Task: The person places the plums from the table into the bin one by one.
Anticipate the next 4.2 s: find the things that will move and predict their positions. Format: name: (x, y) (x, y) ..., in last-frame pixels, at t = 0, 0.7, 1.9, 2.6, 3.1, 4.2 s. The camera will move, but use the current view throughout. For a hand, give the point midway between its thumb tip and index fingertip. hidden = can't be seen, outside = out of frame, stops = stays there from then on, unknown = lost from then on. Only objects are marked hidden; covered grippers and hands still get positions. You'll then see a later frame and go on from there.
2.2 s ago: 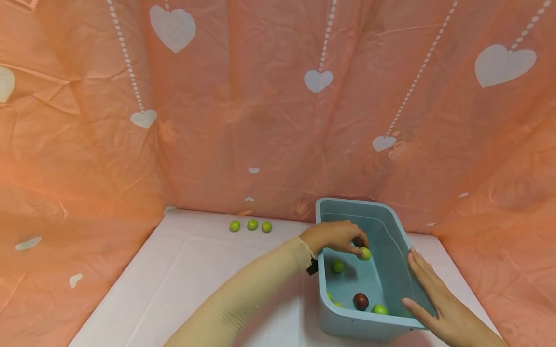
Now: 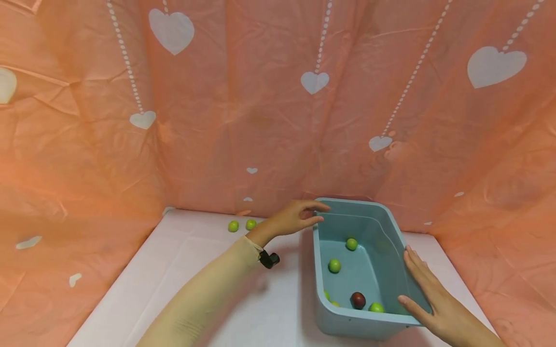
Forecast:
green plum: (265, 226) (265, 226) (265, 226) (266, 227) (267, 226) (288, 214)
left hand: (323, 217) (281, 216) (263, 226) (264, 227) (264, 226) (286, 215)

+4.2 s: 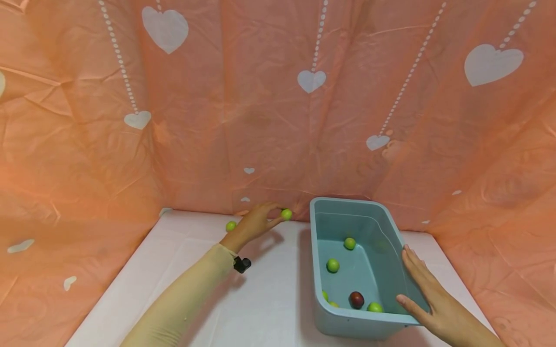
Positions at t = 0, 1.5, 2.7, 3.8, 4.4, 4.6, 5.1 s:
green plum: (286, 214) (333, 218) (365, 232) (371, 264) (361, 274) (359, 275) (322, 281)
left hand: (284, 214) (329, 218) (362, 233) (368, 267) (359, 274) stops

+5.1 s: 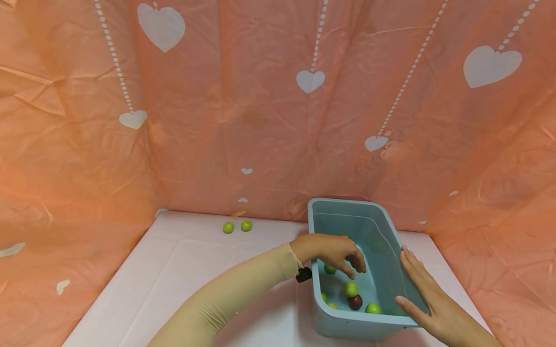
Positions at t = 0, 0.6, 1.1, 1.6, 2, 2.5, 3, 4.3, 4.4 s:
left hand: (356, 278) (364, 254) (337, 229) (300, 217) (281, 217) (260, 220) (246, 221) stops

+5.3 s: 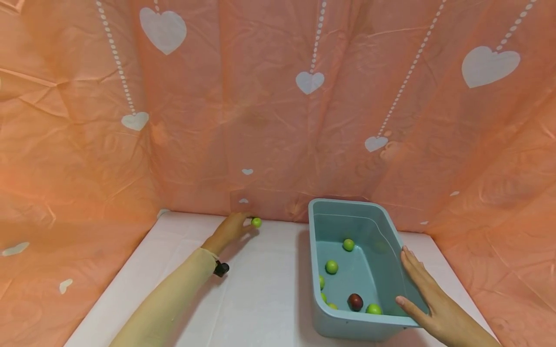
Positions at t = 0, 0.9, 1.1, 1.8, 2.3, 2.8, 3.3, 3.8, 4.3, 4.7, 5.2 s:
green plum: (256, 222) (276, 219) (281, 220) (304, 218) (325, 223) (340, 231) (351, 233) (363, 241) (368, 249) (367, 259) (358, 270)
left hand: (256, 225) (274, 222) (279, 222) (301, 219) (321, 224) (337, 231) (348, 233) (361, 240) (366, 251) (366, 262) (358, 272)

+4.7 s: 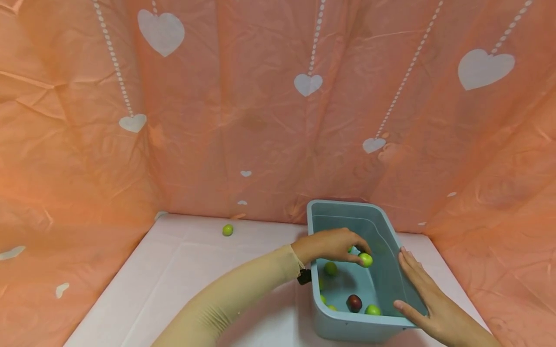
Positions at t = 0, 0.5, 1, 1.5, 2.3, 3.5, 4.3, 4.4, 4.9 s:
green plum: (366, 260) (357, 271) (355, 279) (329, 293) stops
left hand: (364, 263) (357, 273) (353, 281) (355, 283) (362, 248) (286, 221) (242, 225) (239, 224) (228, 227)

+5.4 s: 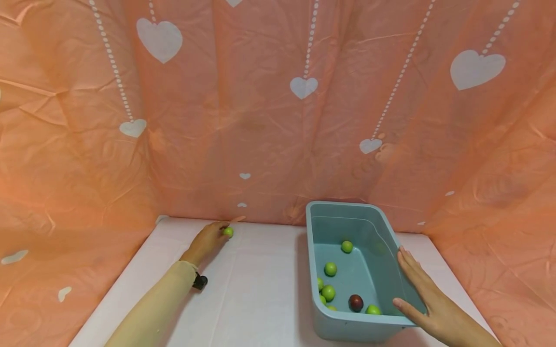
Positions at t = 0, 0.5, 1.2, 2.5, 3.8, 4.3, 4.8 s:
green plum: (228, 232) (228, 232) (240, 229) (282, 219) (347, 240) (356, 253) (362, 263)
left hand: (226, 230) (226, 231) (240, 226) (279, 220) (345, 242) (355, 255) (361, 266)

